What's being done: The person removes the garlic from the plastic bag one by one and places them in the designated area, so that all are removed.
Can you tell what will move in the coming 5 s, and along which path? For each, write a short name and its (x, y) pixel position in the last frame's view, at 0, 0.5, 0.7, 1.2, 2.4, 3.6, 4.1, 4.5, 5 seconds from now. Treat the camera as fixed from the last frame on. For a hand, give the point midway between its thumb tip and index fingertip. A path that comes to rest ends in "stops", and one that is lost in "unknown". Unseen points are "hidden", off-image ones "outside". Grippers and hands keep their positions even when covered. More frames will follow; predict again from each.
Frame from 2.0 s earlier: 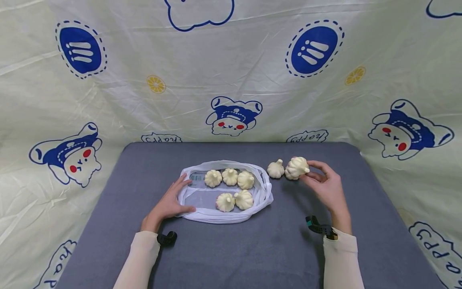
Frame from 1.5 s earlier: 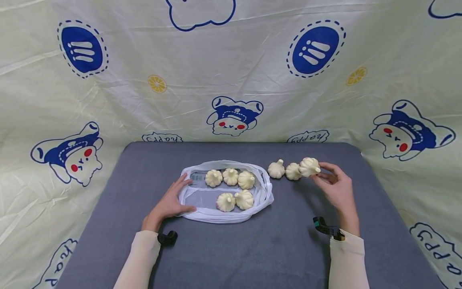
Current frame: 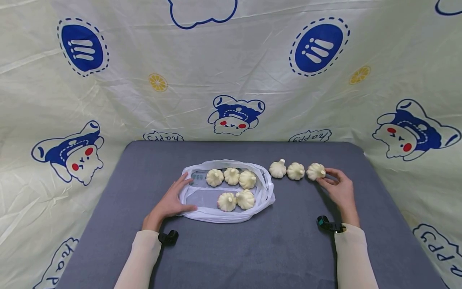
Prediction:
right hand: (327, 173) (325, 173) (324, 174) (323, 173) (328, 172) (304, 170) (290, 171) (278, 172) (264, 175)

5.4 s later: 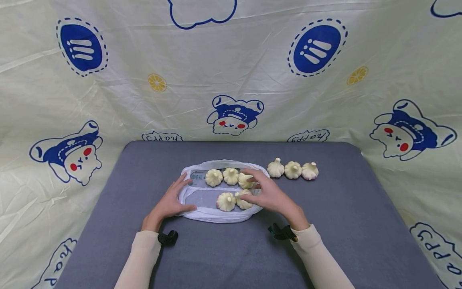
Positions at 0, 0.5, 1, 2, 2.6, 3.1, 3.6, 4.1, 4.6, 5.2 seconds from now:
garlic bulb: (226, 202) (226, 202) (226, 202) (225, 201) (224, 198) (226, 192) (231, 183) (246, 172) (265, 167) (283, 165)
right hand: (248, 182) (237, 191) (234, 196) (232, 199) (232, 196) (236, 190) (242, 181) (256, 172) (276, 166) (294, 164)

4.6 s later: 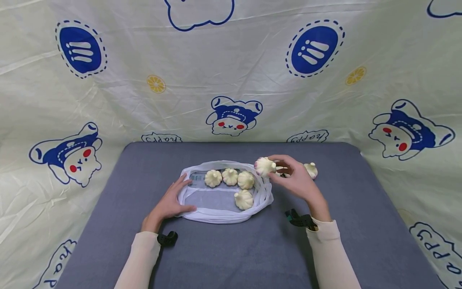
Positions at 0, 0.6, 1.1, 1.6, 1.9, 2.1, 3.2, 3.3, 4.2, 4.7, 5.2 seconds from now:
garlic bulb: (264, 167) (282, 165) (295, 165) (308, 163) (314, 163) (317, 163) (326, 164) (326, 165) (326, 166) (326, 169) (325, 172)
right hand: (275, 166) (292, 164) (306, 164) (318, 163) (323, 163) (326, 163) (336, 163) (336, 163) (336, 163) (335, 166) (334, 169)

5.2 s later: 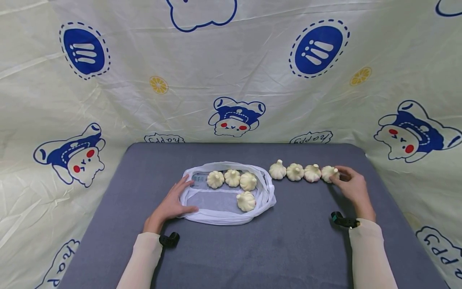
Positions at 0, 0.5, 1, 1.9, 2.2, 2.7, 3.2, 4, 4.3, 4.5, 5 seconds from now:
right hand: (338, 171) (339, 171) (345, 167) (307, 156) (282, 158) (250, 163) (229, 169) (220, 181) stops

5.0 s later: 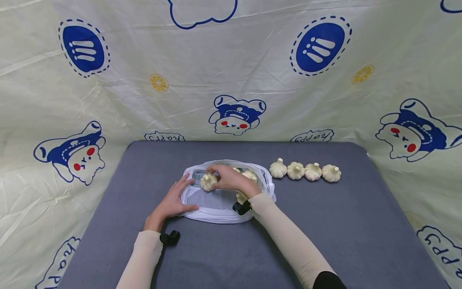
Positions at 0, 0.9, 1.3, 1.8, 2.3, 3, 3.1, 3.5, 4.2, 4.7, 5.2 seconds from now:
garlic bulb: (209, 182) (207, 188) (207, 190) (209, 188) (214, 184) (242, 175) (248, 175) (268, 172) (282, 176) (278, 182) (277, 183)
right hand: (217, 179) (218, 183) (218, 186) (219, 185) (224, 182) (253, 174) (259, 174) (280, 172) (293, 175) (289, 181) (288, 182)

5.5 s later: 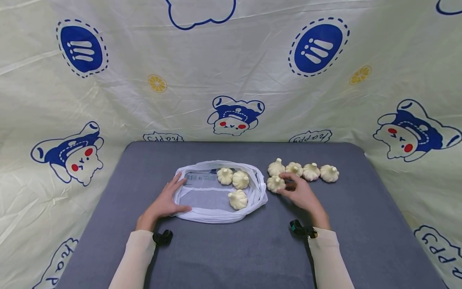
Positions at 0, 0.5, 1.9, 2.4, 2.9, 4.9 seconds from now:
garlic bulb: (238, 200) (238, 200) (238, 200) (238, 200) (224, 203) (213, 199)
right hand: (286, 182) (286, 182) (267, 175) (242, 192) (235, 192) (224, 195)

